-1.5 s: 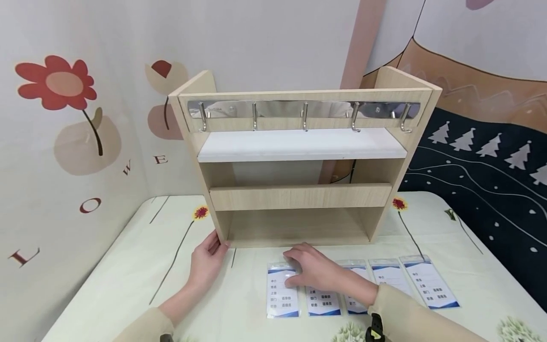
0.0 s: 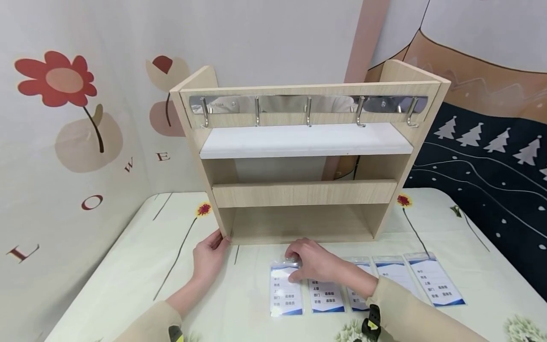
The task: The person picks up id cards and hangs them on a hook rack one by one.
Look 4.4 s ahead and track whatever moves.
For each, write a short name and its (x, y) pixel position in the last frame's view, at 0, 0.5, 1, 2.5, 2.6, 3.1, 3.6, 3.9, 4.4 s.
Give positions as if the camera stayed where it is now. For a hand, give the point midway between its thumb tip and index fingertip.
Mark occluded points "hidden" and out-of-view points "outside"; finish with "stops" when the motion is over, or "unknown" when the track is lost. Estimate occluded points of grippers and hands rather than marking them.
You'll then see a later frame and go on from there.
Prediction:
white and blue ID card in clear sleeve: (285, 289) (284, 286) (285, 273) (276, 234) (274, 231) (272, 214) (266, 197) (262, 185) (253, 172)
right hand: (279, 270) (277, 260) (278, 249) (275, 219) (274, 217) (271, 199) (267, 182) (265, 168) (257, 154)

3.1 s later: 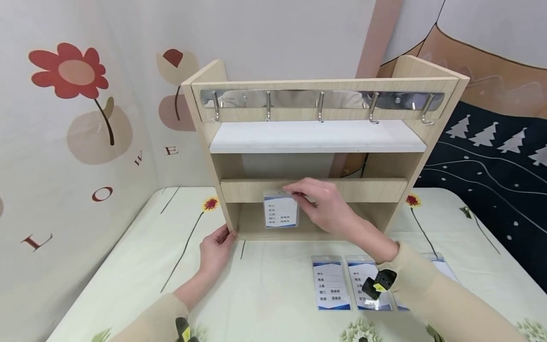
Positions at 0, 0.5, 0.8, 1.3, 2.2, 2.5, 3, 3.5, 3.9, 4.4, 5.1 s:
white and blue ID card in clear sleeve: (280, 210) (275, 193) (273, 181) (264, 168) (234, 157) (222, 153) (214, 149) (209, 147) (211, 148) (212, 152) (210, 156)
right hand: (280, 195) (276, 178) (274, 164) (267, 150) (236, 137) (223, 133) (215, 129) (212, 126) stops

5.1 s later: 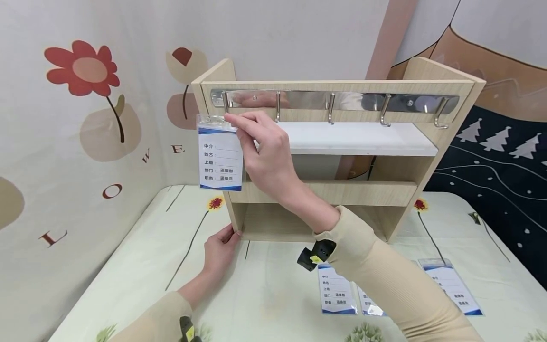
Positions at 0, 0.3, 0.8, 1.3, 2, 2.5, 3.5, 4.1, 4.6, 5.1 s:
right hand: (223, 124) (222, 122) (225, 122) (229, 123) (259, 148) (296, 189) (324, 241) (332, 256) (330, 265) (328, 268)

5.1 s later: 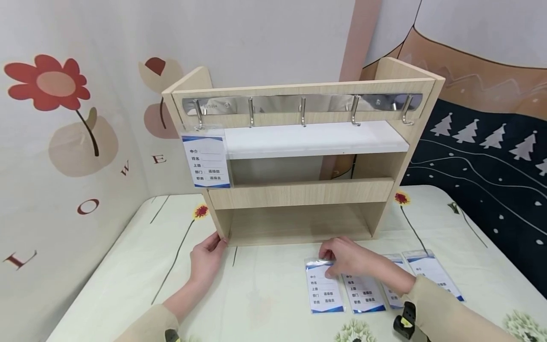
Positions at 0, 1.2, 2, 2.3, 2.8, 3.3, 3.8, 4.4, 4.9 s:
white and blue ID card in clear sleeve: (324, 287) (324, 286) (319, 276) (317, 276) (313, 274) (310, 263) (307, 254) (304, 236) (299, 223)
right hand: (315, 269) (314, 264) (310, 253) (309, 251) (306, 250) (306, 240) (305, 232) (305, 216) (302, 202)

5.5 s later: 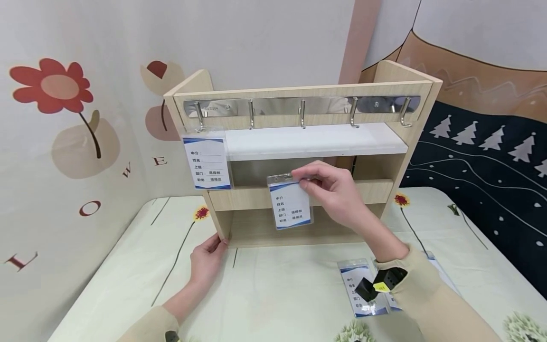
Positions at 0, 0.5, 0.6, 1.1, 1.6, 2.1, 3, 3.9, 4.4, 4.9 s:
white and blue ID card in clear sleeve: (290, 202) (277, 191) (275, 189) (264, 179) (257, 171) (252, 165) (251, 167) (252, 160) (252, 158) (256, 157)
right hand: (290, 181) (278, 168) (276, 166) (263, 154) (256, 142) (253, 132) (252, 129) (253, 131) (257, 134) (258, 133)

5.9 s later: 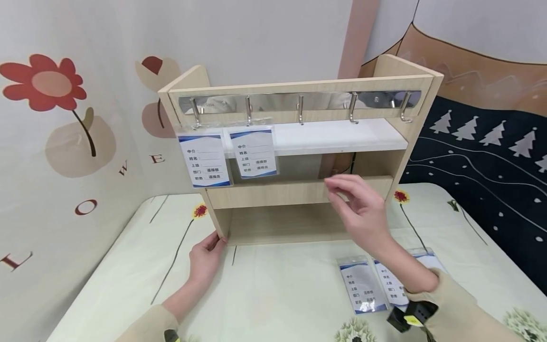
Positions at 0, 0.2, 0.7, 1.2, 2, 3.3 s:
right hand: (320, 191) (336, 211) (356, 223) (358, 238) (353, 258) (351, 263)

